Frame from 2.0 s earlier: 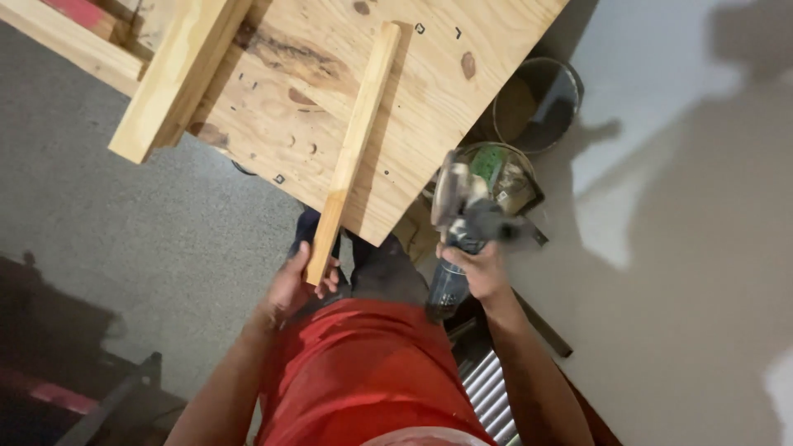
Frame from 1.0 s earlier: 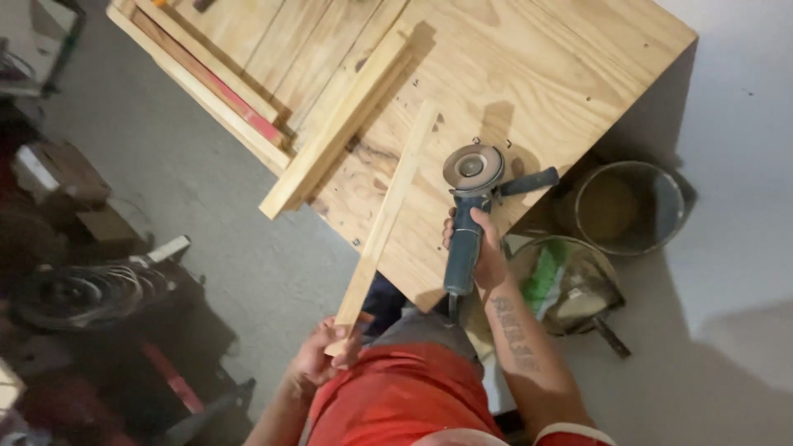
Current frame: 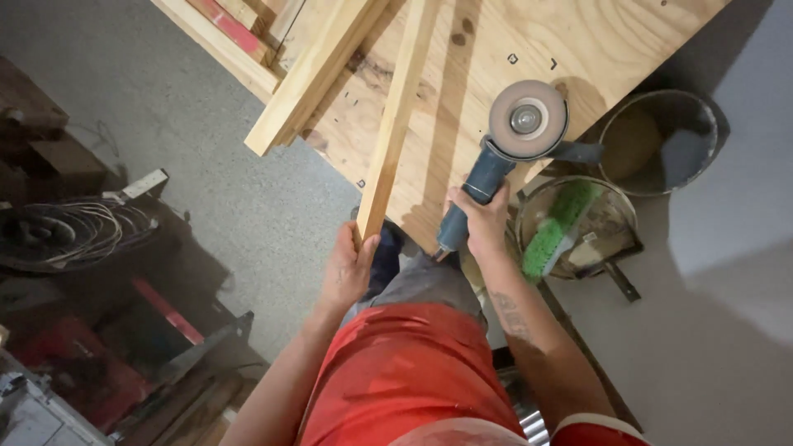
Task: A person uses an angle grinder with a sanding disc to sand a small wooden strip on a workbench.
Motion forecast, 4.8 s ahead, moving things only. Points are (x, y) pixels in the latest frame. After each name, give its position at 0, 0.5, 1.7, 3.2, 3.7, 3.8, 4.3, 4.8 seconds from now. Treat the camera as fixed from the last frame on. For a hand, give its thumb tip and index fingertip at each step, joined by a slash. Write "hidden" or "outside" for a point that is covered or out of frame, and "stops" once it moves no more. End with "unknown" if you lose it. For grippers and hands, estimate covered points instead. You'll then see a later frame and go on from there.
small wooden strip: (398, 105) (383, 97) (342, 45) (381, 139) (369, 142) (369, 142) (409, 131) (411, 134)
angle grinder with sanding disc: (494, 167) (494, 163) (409, 166) (430, 246) (431, 228) (439, 230) (397, 174) (396, 147)
left hand: (374, 237)/(365, 230) (358, 229)/(357, 212) (296, 242)/(304, 190) (362, 260)/(362, 233) (388, 273)/(383, 247) (373, 264)/(375, 241) (360, 233)/(355, 216) (357, 220)/(348, 214)
right hand: (451, 183)/(484, 171) (450, 205)/(494, 180) (292, 185)/(313, 162) (420, 275)/(429, 233) (438, 263)/(469, 229) (437, 254)/(468, 222) (414, 209)/(422, 149) (409, 179)/(424, 117)

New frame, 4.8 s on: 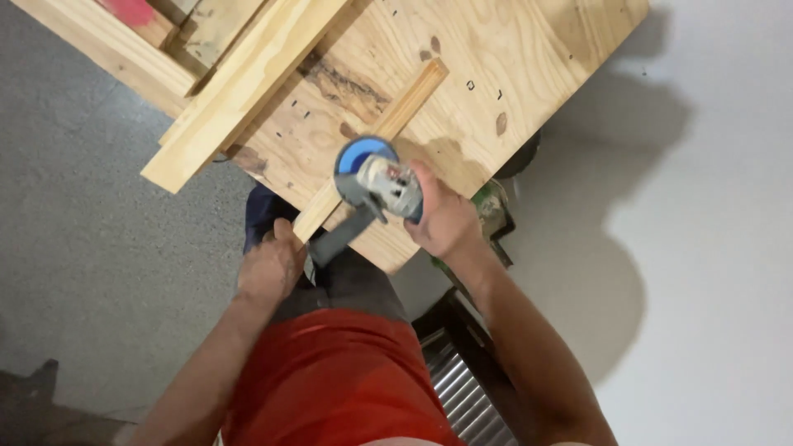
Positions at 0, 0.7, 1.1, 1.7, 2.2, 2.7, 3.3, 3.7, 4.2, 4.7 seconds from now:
angle grinder with sanding disc: (394, 190) (448, 130) (445, 116) (411, 169) (404, 198) (388, 215) (402, 201) (455, 122) (380, 220) (394, 192)
left hand: (301, 250)/(285, 243) (306, 254)/(287, 245) (304, 252)/(289, 245) (306, 254)/(289, 245) (308, 255)/(291, 247) (311, 256)/(292, 249) (318, 254)/(296, 249) (318, 256)/(303, 249) (319, 258)/(312, 254) (317, 263)/(316, 255)
right hand: (403, 219)/(415, 154) (442, 174)/(467, 112) (443, 163)/(469, 98) (420, 204)/(433, 140) (417, 224)/(423, 164) (402, 238)/(402, 185) (407, 226)/(418, 175) (447, 165)/(479, 112) (390, 241)/(398, 194) (397, 224)/(410, 167)

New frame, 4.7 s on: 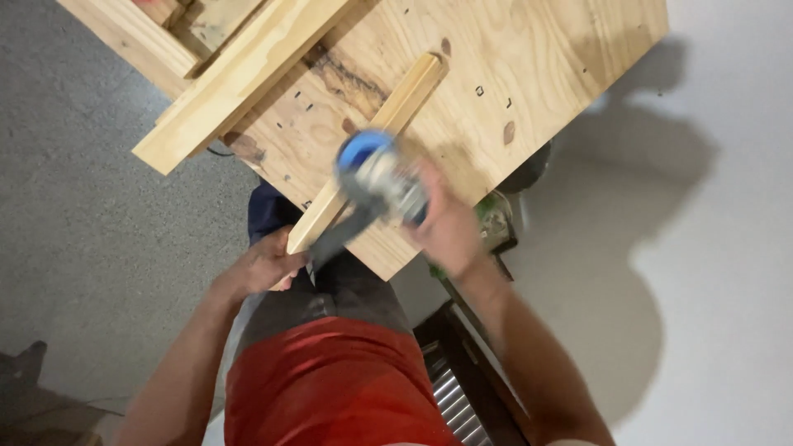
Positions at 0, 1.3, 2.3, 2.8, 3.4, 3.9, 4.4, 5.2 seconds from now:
small wooden strip: (362, 154) (372, 164) (368, 163) (363, 163) (367, 162) (361, 176) (353, 185) (356, 193)
angle grinder with sanding disc: (392, 186) (375, 212) (444, 148) (431, 164) (391, 217) (382, 232) (401, 194) (460, 162)
left hand: (307, 254)/(307, 247) (304, 245)/(286, 243) (297, 242)/(282, 246) (306, 252)/(285, 246) (318, 275)/(309, 263) (311, 278)/(307, 271) (313, 279)/(310, 271) (323, 278)/(319, 268)
right hand: (393, 220)/(411, 162) (390, 240)/(400, 180) (443, 197)/(468, 130) (434, 209)/(463, 152) (399, 249)/(413, 195) (399, 258)/(401, 201) (415, 224)/(423, 161) (441, 204)/(492, 160)

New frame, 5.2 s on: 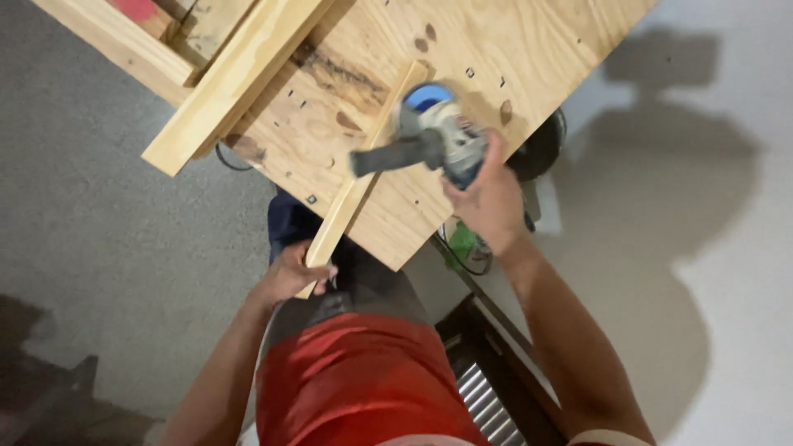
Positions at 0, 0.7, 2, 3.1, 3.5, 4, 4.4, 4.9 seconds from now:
small wooden strip: (357, 185) (402, 177) (350, 149) (350, 152) (348, 170) (356, 163) (350, 171) (350, 168)
angle grinder with sanding disc: (450, 140) (454, 255) (392, 152) (371, 183) (423, 118) (372, 208) (399, 166) (377, 214)
left hand: (330, 269)/(327, 260) (431, 307)/(430, 286) (307, 252)/(287, 239) (311, 288)/(307, 257) (313, 269)/(312, 266) (323, 275)/(317, 286) (322, 279)/(318, 274) (318, 262)/(320, 267)
right hand: (434, 183)/(483, 135) (434, 278)/(465, 238) (411, 187)/(425, 125) (390, 225)/(395, 170) (426, 168)/(455, 107) (391, 240)/(399, 185) (417, 204)/(428, 147) (401, 246)/(402, 194)

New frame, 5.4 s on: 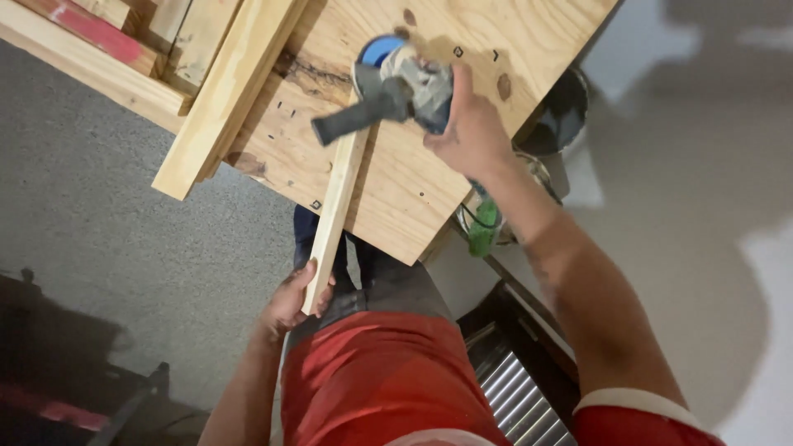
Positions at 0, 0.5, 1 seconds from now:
angle grinder with sanding disc: (415, 89) (384, 139) (365, 255)
right hand: (421, 144)/(446, 77) (396, 185)/(411, 116) (376, 292)/(391, 229)

